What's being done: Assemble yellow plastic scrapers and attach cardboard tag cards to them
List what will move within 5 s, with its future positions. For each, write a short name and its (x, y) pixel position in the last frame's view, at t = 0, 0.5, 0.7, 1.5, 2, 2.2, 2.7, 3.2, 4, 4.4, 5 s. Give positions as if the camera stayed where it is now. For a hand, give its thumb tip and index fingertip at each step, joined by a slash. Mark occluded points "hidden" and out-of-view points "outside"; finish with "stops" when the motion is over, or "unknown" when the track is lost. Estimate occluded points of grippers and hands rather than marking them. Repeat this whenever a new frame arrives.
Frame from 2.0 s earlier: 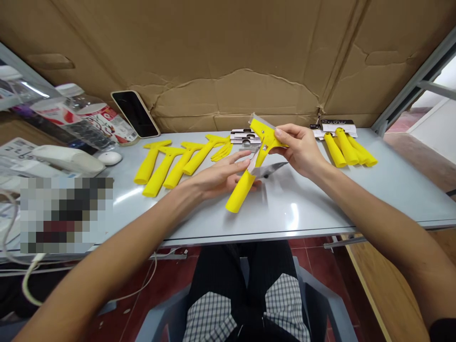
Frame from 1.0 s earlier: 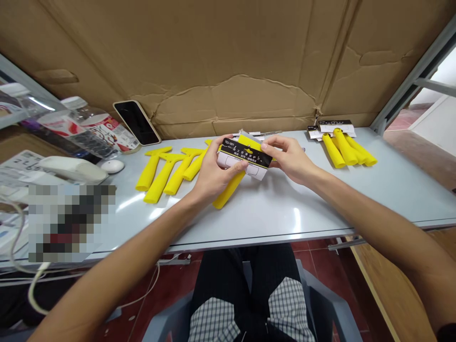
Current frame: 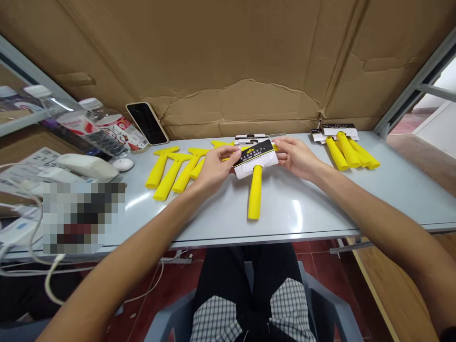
assembled yellow scraper: (256, 181) (255, 184) (254, 187) (268, 202) (264, 204) (253, 203) (256, 184) (259, 190) (266, 203) stops
black and white tag card: (255, 159) (254, 160) (252, 161) (259, 176) (258, 174) (254, 171) (248, 157) (247, 162) (252, 179) (255, 176) (255, 176)
left hand: (248, 150)/(243, 152) (246, 150)/(241, 146) (246, 150)/(241, 149) (254, 166)/(251, 168) (251, 167)/(250, 173) (248, 159)/(248, 166) (239, 146)/(237, 152) (238, 153)/(236, 154) (242, 169)/(244, 172) (235, 179)/(236, 172) (239, 194)/(234, 179)
right hand: (270, 142)/(272, 143) (269, 146)/(270, 146) (268, 149)/(270, 150) (263, 160)/(267, 155) (266, 155)/(268, 157) (263, 155)/(266, 152) (251, 178)/(253, 159) (254, 193)/(257, 148) (259, 180)/(259, 178) (274, 170)/(272, 169) (278, 187)/(281, 171)

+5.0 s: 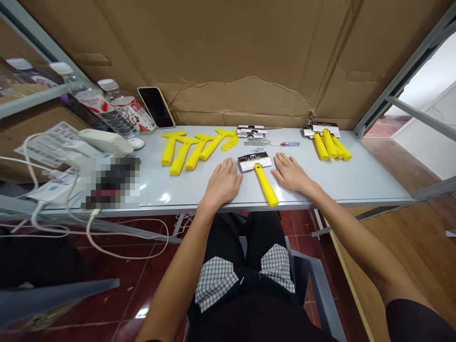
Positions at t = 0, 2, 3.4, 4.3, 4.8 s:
assembled yellow scraper: (264, 181) hidden hidden (343, 144) (343, 144)
black and white tag card: (254, 161) hidden hidden (333, 129) (333, 129)
left hand: (240, 174)/(235, 163) (241, 174)/(236, 163) (240, 175)/(235, 164) (215, 131)/(214, 132) (218, 136)/(214, 128)

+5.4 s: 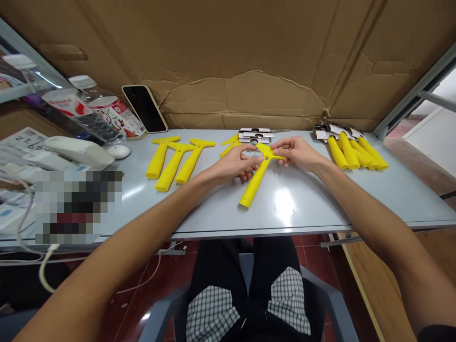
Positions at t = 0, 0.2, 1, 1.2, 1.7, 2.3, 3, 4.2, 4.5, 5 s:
yellow T-shaped scraper handle: (258, 175) (260, 189) (268, 193) stops
left hand: (265, 161)/(258, 150) (259, 158)/(258, 154) (252, 167)/(250, 164) (250, 165)/(248, 162) (241, 162)/(241, 157) (246, 147)/(248, 146) (191, 116)/(190, 123) (239, 143)/(241, 140) (244, 149)/(246, 145) (245, 144)/(250, 138)
right hand: (268, 154)/(271, 150) (264, 165)/(265, 157) (269, 163)/(270, 162) (280, 149)/(277, 151) (273, 150)/(272, 149) (278, 145)/(273, 144) (276, 150)/(271, 147) (272, 153)/(270, 153) (273, 150)/(271, 154) (277, 137)/(274, 143)

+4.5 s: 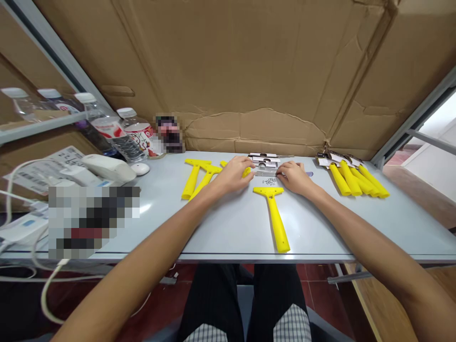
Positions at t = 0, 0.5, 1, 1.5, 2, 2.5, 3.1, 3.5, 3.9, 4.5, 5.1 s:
left hand: (253, 172)/(255, 169) (254, 168)/(259, 162) (258, 170)/(260, 171) (258, 171)/(260, 172) (259, 173)/(260, 175) (260, 182)/(260, 179) (262, 177)/(260, 173) (263, 181)/(262, 170) (262, 182)/(260, 175) (264, 181)/(263, 171) (257, 194)/(257, 191)
right hand: (279, 174)/(277, 177) (283, 162)/(280, 167) (277, 166)/(278, 172) (277, 168)/(278, 174) (276, 169)/(278, 175) (278, 180)/(278, 174) (282, 178)/(283, 171) (281, 178)/(283, 172) (282, 177)/(284, 168) (289, 173)/(292, 165) (287, 169)/(290, 163)

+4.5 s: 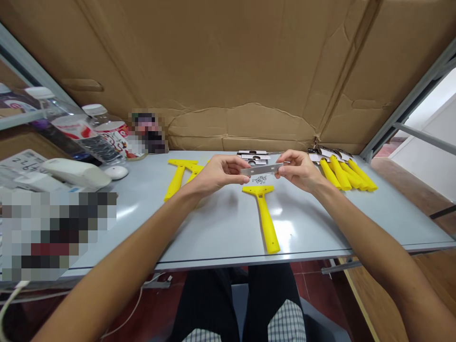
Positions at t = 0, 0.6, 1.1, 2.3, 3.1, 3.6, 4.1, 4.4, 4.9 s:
yellow T-shaped scraper handle: (265, 216) (267, 216) (271, 199) (266, 193) (272, 197) (272, 200) (265, 203) stops
thin metal scraper blade: (261, 170) (262, 169) (260, 163) (263, 156) (260, 163) (257, 166) (259, 166) (258, 168) (258, 171)
left hand: (252, 181)/(250, 170) (247, 194)/(246, 191) (256, 171)/(254, 168) (252, 166)/(249, 160) (256, 169)/(249, 163) (255, 171)/(249, 162) (251, 167)/(245, 163) (251, 167)/(244, 161) (250, 171)/(243, 162)
right hand: (277, 171)/(281, 163) (276, 168)/(279, 161) (275, 162)/(279, 158) (277, 155)/(285, 155) (272, 161)/(276, 161) (266, 164)/(274, 162) (266, 165)/(271, 163) (267, 168)/(267, 167) (265, 173)/(266, 170)

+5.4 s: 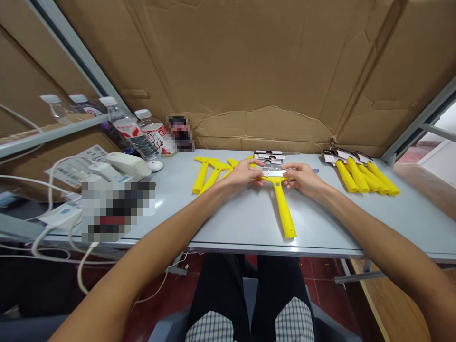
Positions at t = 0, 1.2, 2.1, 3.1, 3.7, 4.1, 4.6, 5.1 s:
yellow T-shaped scraper handle: (282, 203) (287, 197) (286, 199) (284, 199) (283, 197) (284, 197) (287, 198) (290, 199)
thin metal scraper blade: (274, 173) (277, 168) (276, 170) (276, 170) (278, 163) stops
small yellow clamp plate: hidden (251, 167) (247, 152) (271, 165) (278, 168) stops
left hand: (265, 175)/(264, 166) (244, 169)/(250, 164) (246, 160)/(245, 139) (267, 163)/(262, 159) (268, 165)/(264, 163) (267, 167)/(258, 161) (269, 169)/(270, 171) (270, 173)/(270, 173)
right hand: (280, 176)/(281, 169) (288, 170)/(288, 162) (286, 172)/(287, 163) (286, 170)/(288, 161) (286, 170)/(288, 163) (285, 161)/(286, 162) (285, 168)/(287, 162) (286, 168)/(287, 162)

